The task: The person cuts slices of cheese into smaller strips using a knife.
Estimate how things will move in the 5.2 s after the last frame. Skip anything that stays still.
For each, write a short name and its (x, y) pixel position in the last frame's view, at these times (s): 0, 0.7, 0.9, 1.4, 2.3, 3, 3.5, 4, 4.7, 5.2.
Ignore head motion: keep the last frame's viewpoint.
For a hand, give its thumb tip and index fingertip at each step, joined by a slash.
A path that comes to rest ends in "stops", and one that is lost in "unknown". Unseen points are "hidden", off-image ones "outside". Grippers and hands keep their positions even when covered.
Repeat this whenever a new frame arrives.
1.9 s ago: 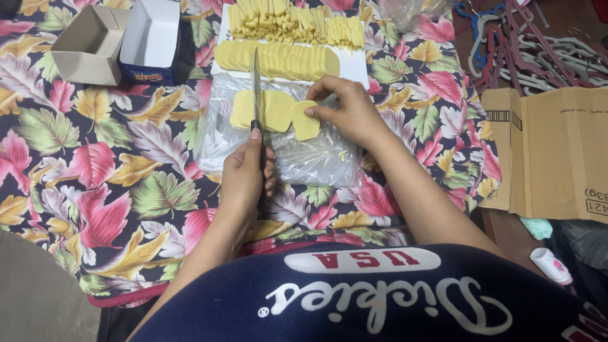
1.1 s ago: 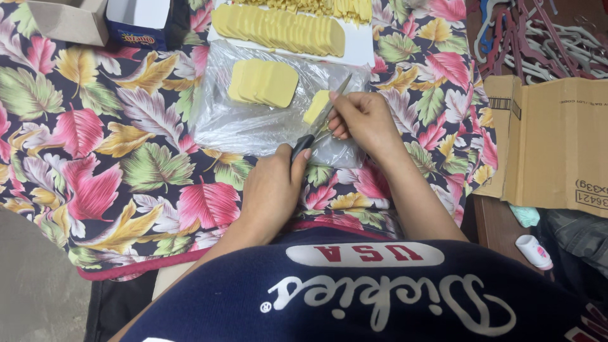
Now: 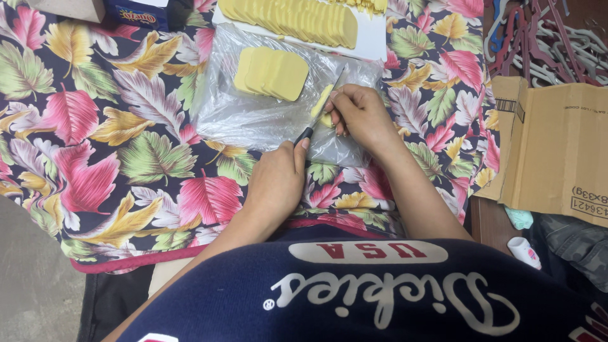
left hand: (305, 141)/(293, 163) (303, 140)/(283, 151) (305, 138)/(290, 158) (303, 137)/(289, 159) (305, 141)/(284, 155) (304, 139)/(291, 161) (307, 142)/(285, 157) (307, 141)/(291, 162) (309, 141)/(289, 158) (310, 140)/(296, 161)
right hand: (334, 95)/(329, 110) (333, 93)/(321, 82) (337, 94)/(325, 75) (337, 99)/(339, 61) (337, 100)/(325, 90) (339, 103)/(339, 75) (341, 104)/(330, 92) (344, 105)/(343, 80) (346, 105)/(334, 90) (347, 107)/(341, 80)

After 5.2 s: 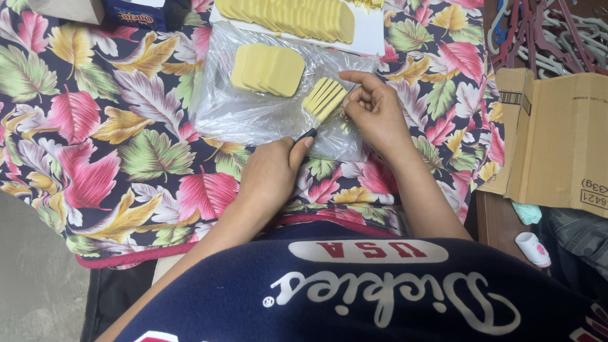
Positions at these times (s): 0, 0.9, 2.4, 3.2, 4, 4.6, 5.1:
black-handled knife: (315, 128) (319, 128) (307, 109) (294, 100) (301, 102) (323, 91) (351, 65)
yellow cheese slice: (324, 99) (324, 99) (324, 99) (335, 100) (349, 111) (386, 43) (387, 21)
left hand: (309, 138)/(296, 159) (314, 139)/(297, 159) (291, 112)/(296, 143) (275, 104)/(285, 133) (281, 103)/(292, 133) (304, 92)/(317, 122) (334, 65)/(350, 94)
right hand: (347, 104)/(340, 77) (354, 106)/(346, 79) (370, 100)/(361, 63) (365, 107)/(337, 82) (369, 129)/(354, 102) (392, 58)/(392, 36) (386, 22)/(400, 25)

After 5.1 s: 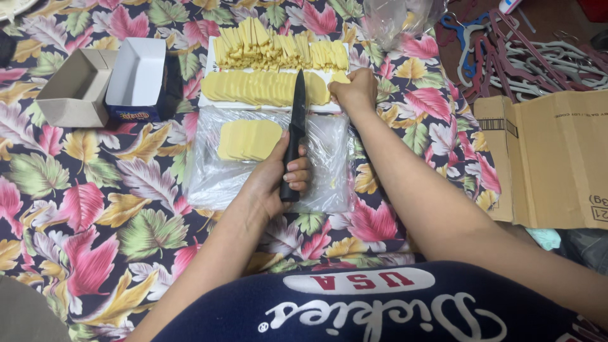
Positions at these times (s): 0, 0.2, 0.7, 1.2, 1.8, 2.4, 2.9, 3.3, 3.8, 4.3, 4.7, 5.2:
black-handled knife: (295, 129) (293, 133) (281, 146) (220, 154) (225, 158) (279, 168) (273, 173) (273, 172) (273, 173) (274, 174) (263, 174) (265, 176)
yellow cheese slice: (339, 84) (340, 85) (331, 93) stops
yellow cheese slice: (267, 141) (267, 141) (267, 141) (263, 137) (289, 137) (293, 147) (293, 151) (293, 153) (294, 154) (294, 154) (292, 153) (290, 151)
left hand: (283, 132)/(299, 153) (282, 134)/(297, 155) (270, 148)/(286, 169) (210, 163)/(235, 180) (216, 165)/(240, 182) (277, 183)/(263, 198) (272, 185)/(258, 201) (269, 184)/(262, 204) (269, 184)/(262, 205) (274, 188)/(262, 206) (266, 187)/(249, 198) (262, 194)/(254, 195)
right hand: (334, 87)/(347, 86) (335, 87)/(350, 86) (342, 73)/(345, 72) (261, 152)/(265, 119) (297, 128)/(297, 118) (307, 126)/(304, 148) (299, 139)/(297, 153) (293, 139)/(291, 153) (294, 140)/(291, 153) (293, 143)/(300, 133) (289, 141)/(279, 136) (292, 145)/(289, 123)

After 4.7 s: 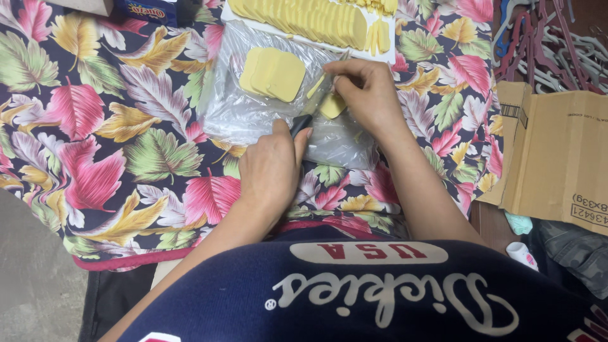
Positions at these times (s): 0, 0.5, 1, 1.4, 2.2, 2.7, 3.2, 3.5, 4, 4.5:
black-handled knife: (306, 115) (314, 118) (313, 117) (312, 116) (311, 111) (311, 112) (315, 124) (317, 127) (319, 119) (317, 119)
left hand: (309, 132)/(283, 140) (308, 139)/(294, 138) (306, 136)/(293, 137) (307, 134)/(296, 134) (302, 132)/(293, 125) (302, 132)/(293, 125) (306, 142)/(296, 139) (309, 148)/(300, 141) (309, 138)/(299, 131) (306, 137)/(297, 130)
right hand: (338, 82)/(326, 73) (343, 87)/(345, 58) (341, 87)/(346, 60) (343, 85)/(335, 72) (347, 85)/(343, 59) (345, 84)/(344, 60) (344, 92)/(342, 71) (345, 99)/(337, 94) (351, 92)/(341, 67) (347, 93)/(347, 64)

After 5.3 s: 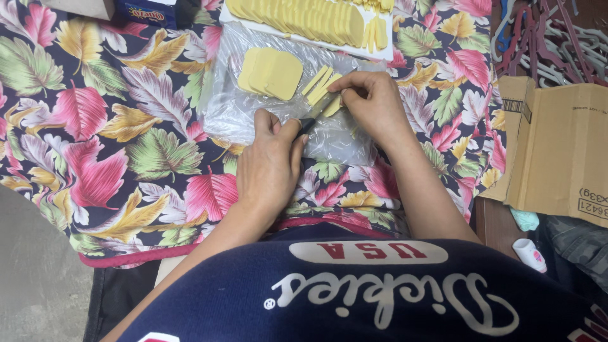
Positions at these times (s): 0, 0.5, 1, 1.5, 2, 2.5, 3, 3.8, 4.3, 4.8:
black-handled knife: (310, 119) (317, 117) (316, 119) (318, 117) (318, 118) (318, 120) (322, 119) (321, 121) (326, 120) (327, 123)
right hand: (347, 93)/(336, 89) (348, 89)/(346, 63) (347, 92)/(345, 75) (354, 92)/(342, 72) (351, 95)/(346, 70) (354, 99)/(345, 94) (360, 98)/(354, 73) (359, 104)/(348, 98) (365, 100)/(363, 75) (364, 107)/(367, 88)

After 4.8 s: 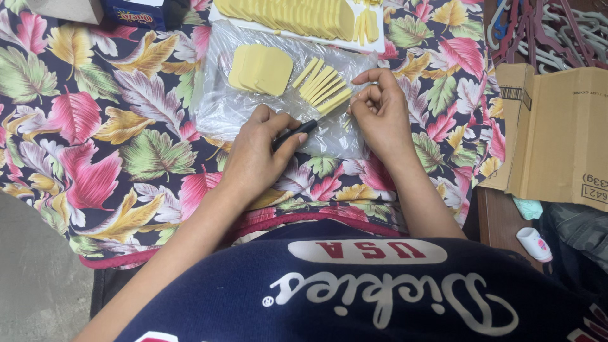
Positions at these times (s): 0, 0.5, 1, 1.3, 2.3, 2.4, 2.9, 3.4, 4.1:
black-handled knife: (316, 121) (315, 119) (315, 120) (314, 119) (320, 117) (324, 114) (327, 105) (312, 102) (322, 95)
thin cheese strip: (335, 103) (335, 103) (335, 103) (335, 103) hidden hidden (385, 92) (363, 122) (378, 108)
left hand: (302, 138)/(294, 128) (300, 135)/(293, 125) (300, 138)/(292, 128) (299, 136)/(293, 127) (308, 125)/(309, 131) (313, 121)/(317, 127) (315, 117)/(318, 118) (299, 113)/(303, 113) (310, 105)/(312, 109)
right hand: (355, 103)/(357, 84) (354, 97)/(359, 77) (353, 101)/(359, 83) (353, 100)/(359, 80) (369, 86)/(374, 84) (378, 83)/(376, 84) (381, 97)/(373, 93) (350, 132)/(367, 117) (377, 101)/(380, 97)

